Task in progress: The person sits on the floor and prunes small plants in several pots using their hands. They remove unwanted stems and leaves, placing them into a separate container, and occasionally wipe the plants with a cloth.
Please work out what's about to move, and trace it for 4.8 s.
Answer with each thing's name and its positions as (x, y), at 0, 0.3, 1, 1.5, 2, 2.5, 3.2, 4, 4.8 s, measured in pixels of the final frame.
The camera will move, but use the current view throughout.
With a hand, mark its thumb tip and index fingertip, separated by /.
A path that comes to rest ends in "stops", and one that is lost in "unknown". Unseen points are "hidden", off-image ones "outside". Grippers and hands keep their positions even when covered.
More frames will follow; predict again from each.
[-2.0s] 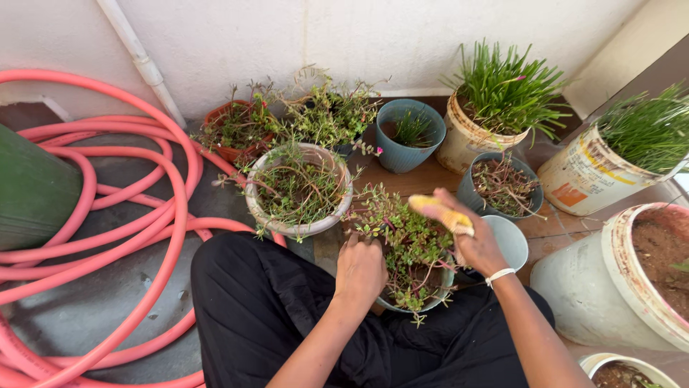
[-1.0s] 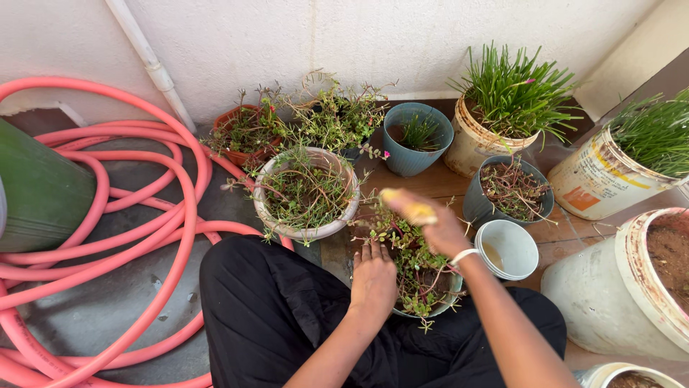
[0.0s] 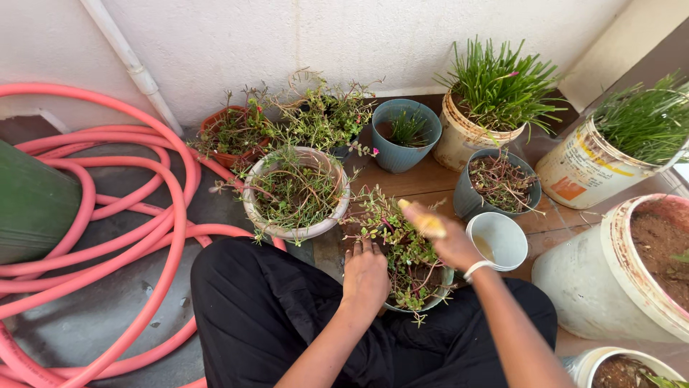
pink and yellow checked cloth: (424, 221) (423, 233) (422, 241) (420, 245) (425, 248) (434, 246) (486, 214) (484, 250) (493, 294)
left hand: (377, 274)/(371, 245) (378, 276)/(369, 245) (380, 278)/(371, 248) (379, 280)/(370, 247) (378, 276)/(370, 246) (378, 276)/(368, 247) (378, 268)/(371, 242) (495, 275)/(492, 223) (380, 301)/(396, 299)
right hand: (437, 245)/(417, 204) (439, 261)/(407, 218) (442, 265)/(405, 232) (445, 270)/(400, 245) (450, 270)/(407, 249) (449, 264)/(418, 245) (489, 215)/(483, 200) (500, 252)/(478, 230) (514, 299)/(501, 279)

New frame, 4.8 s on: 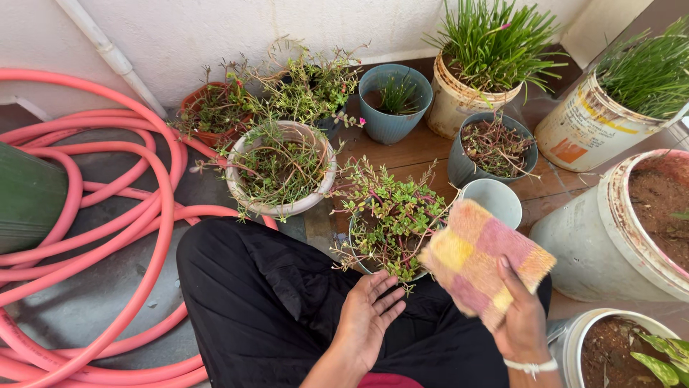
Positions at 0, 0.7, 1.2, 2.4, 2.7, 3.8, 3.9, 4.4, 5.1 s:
pink and yellow checked cloth: (484, 262) (440, 353) stops
left hand: (370, 276)/(388, 273) (400, 267)/(403, 256) (432, 264)/(426, 255) (413, 259)/(408, 253) (413, 259)/(408, 253) (406, 246)/(406, 239) (399, 240)/(402, 236) stops
right hand: (507, 266)/(494, 246) (457, 267)/(452, 257) (455, 265)/(450, 255) (435, 282)/(426, 250) (436, 282)/(424, 251) (453, 255)/(454, 256) (450, 257)/(440, 246) (425, 277)/(404, 250) (417, 275)/(407, 263)

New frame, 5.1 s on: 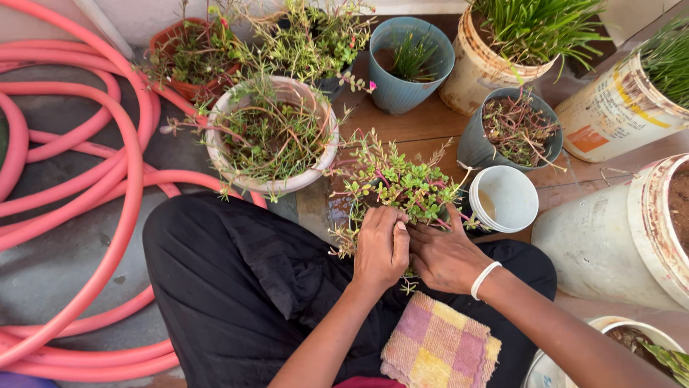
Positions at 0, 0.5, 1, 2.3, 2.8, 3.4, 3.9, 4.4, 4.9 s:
left hand: (401, 222)/(403, 218) (395, 216)/(397, 210) (383, 219)/(391, 207) (384, 247)/(392, 234) (406, 246)/(405, 232) (396, 242)/(398, 229) (384, 236)/(384, 230) (384, 236)/(385, 231) (379, 233)/(391, 233)
right hand: (416, 260)/(406, 245) (440, 237)/(421, 225) (426, 239)/(416, 234) (416, 237)/(419, 239) (417, 225)/(423, 224) (425, 230)/(421, 232) (423, 218)/(417, 219) (421, 239)/(418, 239) (425, 252)/(420, 246)

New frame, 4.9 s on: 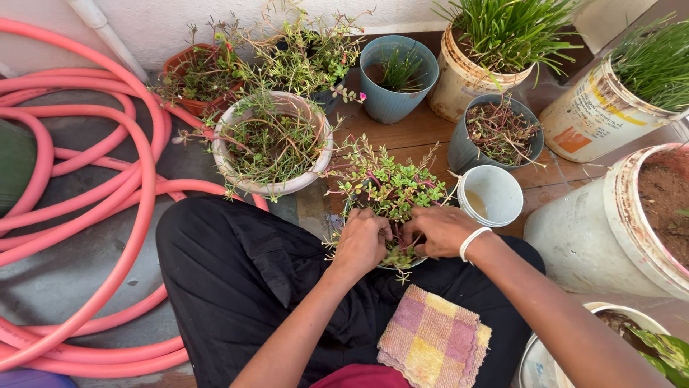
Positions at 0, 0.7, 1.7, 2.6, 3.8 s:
left hand: (375, 235)/(386, 234) (393, 237)/(388, 231) (418, 243)/(416, 230) (391, 221)/(401, 212) (393, 201)/(404, 193)
right hand: (418, 251)/(414, 245) (421, 195)/(424, 194) (429, 228)/(425, 226) (458, 212)/(463, 218) (455, 159)/(479, 164)

